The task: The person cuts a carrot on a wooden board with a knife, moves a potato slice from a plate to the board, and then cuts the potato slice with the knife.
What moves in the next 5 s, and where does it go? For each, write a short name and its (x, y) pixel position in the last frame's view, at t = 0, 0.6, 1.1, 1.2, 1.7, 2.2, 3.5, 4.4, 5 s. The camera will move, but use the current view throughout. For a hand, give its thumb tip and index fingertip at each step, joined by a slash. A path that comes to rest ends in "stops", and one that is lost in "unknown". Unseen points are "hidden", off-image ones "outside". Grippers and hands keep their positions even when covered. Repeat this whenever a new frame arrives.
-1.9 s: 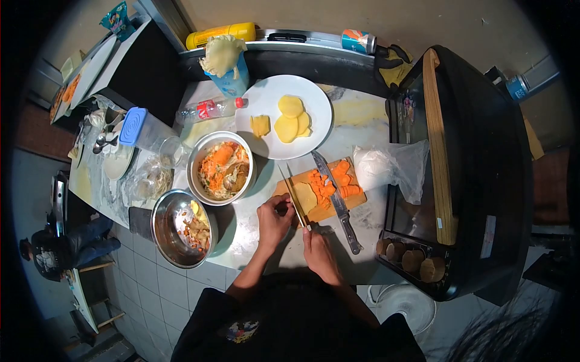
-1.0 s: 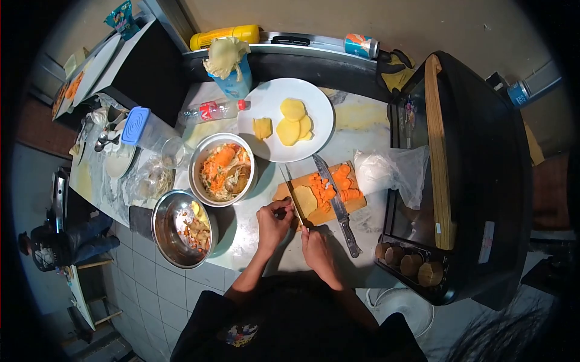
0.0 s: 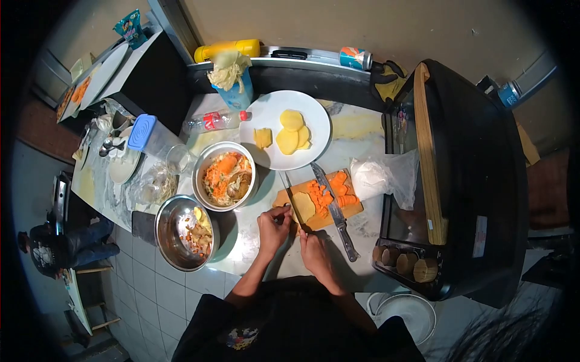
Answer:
kitchen knife with a narrow blade: (295, 211) (298, 216) (301, 214) (305, 213) (302, 215) (299, 215) (296, 213) (300, 218) (324, 218)
right hand: (301, 231)/(304, 243) (304, 237)/(309, 247) (306, 235)/(307, 247) (308, 234)/(307, 245) (307, 237)/(307, 249) (304, 238)/(305, 250) (300, 233)/(304, 248) (308, 236)/(310, 250) (330, 237)/(331, 249)

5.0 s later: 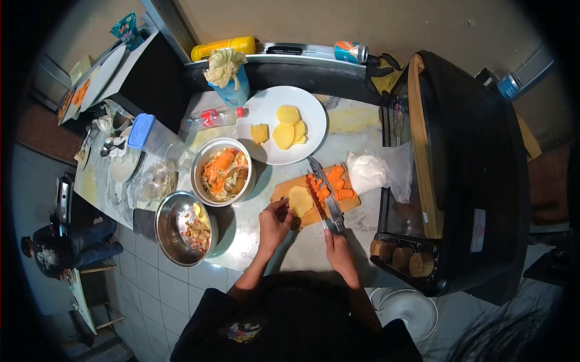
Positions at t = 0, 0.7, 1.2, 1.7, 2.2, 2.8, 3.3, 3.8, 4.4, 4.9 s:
kitchen knife with a narrow blade: (321, 212) (320, 211) (321, 210) (319, 210) (319, 212) (312, 218) (312, 222) (313, 228) (312, 225) (300, 184)
stack of cut potato pieces: (300, 200) (299, 200) (299, 200) (298, 200) (297, 200) (297, 201) (298, 200) (296, 198) (295, 194) (280, 144)
left hand: (291, 211)/(286, 200) (293, 212)/(288, 198) (291, 210)/(286, 197) (290, 211)/(285, 197) (290, 210)/(285, 195) (291, 207)/(286, 193) (292, 202)/(287, 189) (291, 197)/(286, 182) (291, 192)/(286, 177) (276, 143)/(271, 131)
right hand: (327, 231)/(329, 243) (326, 228)/(328, 243) (327, 228)/(329, 242) (326, 227)/(330, 243) (326, 230)/(330, 248) (319, 234)/(319, 255) (321, 232)/(321, 254) (323, 236)/(323, 258) (321, 232)/(323, 256) (308, 185)/(310, 211)

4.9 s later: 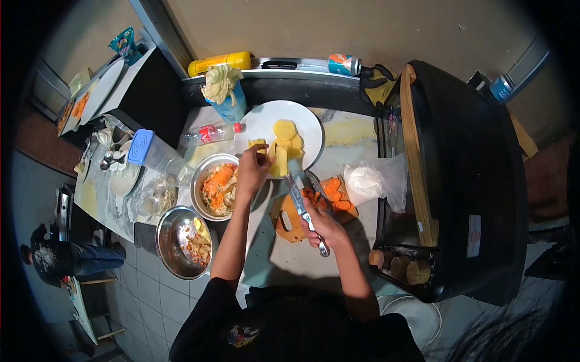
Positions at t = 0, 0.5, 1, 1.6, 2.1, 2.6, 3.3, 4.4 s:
kitchen knife with a narrow blade: (297, 198) (283, 165) (303, 166) (328, 204) (326, 205) (328, 207) (328, 212) (314, 228)
stack of cut potato pieces: (277, 159) (267, 148) stops
round potato slice: (285, 129) (285, 129) (285, 129) (285, 129) (285, 129) (284, 130) (276, 126) (292, 210)
left hand: (273, 159)/(268, 146) (255, 140)/(251, 132) (281, 178)/(278, 168) (293, 214)/(296, 209) (256, 147)/(253, 142) (286, 133)/(274, 122) (267, 121)/(271, 119) (295, 209)/(288, 192)
right hand: (306, 199)/(308, 224) (289, 173)/(297, 188) (310, 180)/(316, 198) (336, 228)/(336, 241) (336, 232)/(335, 245) (333, 234)/(334, 249) (334, 240)/(332, 255) (317, 253)/(319, 257)

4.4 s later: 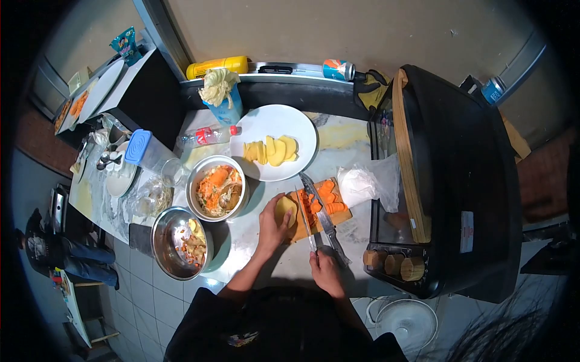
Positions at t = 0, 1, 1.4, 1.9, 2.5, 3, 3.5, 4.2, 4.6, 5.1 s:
kitchen knife with a narrow blade: (308, 229) (307, 227) (305, 224) (307, 224) (305, 224) (305, 221) (304, 220) (304, 220) (310, 235) (311, 241)
left hand: (290, 210)/(283, 193) (299, 231)/(287, 202) (294, 225)/(291, 207) stops
right hand: (311, 254)/(314, 258) (308, 252)/(313, 252) (306, 250)/(313, 246) (306, 249)/(312, 247) (304, 250)/(311, 247) (305, 247)/(312, 249) (309, 245)/(316, 250) (307, 245)/(314, 250) (313, 263)/(320, 267) (315, 265)/(319, 272)

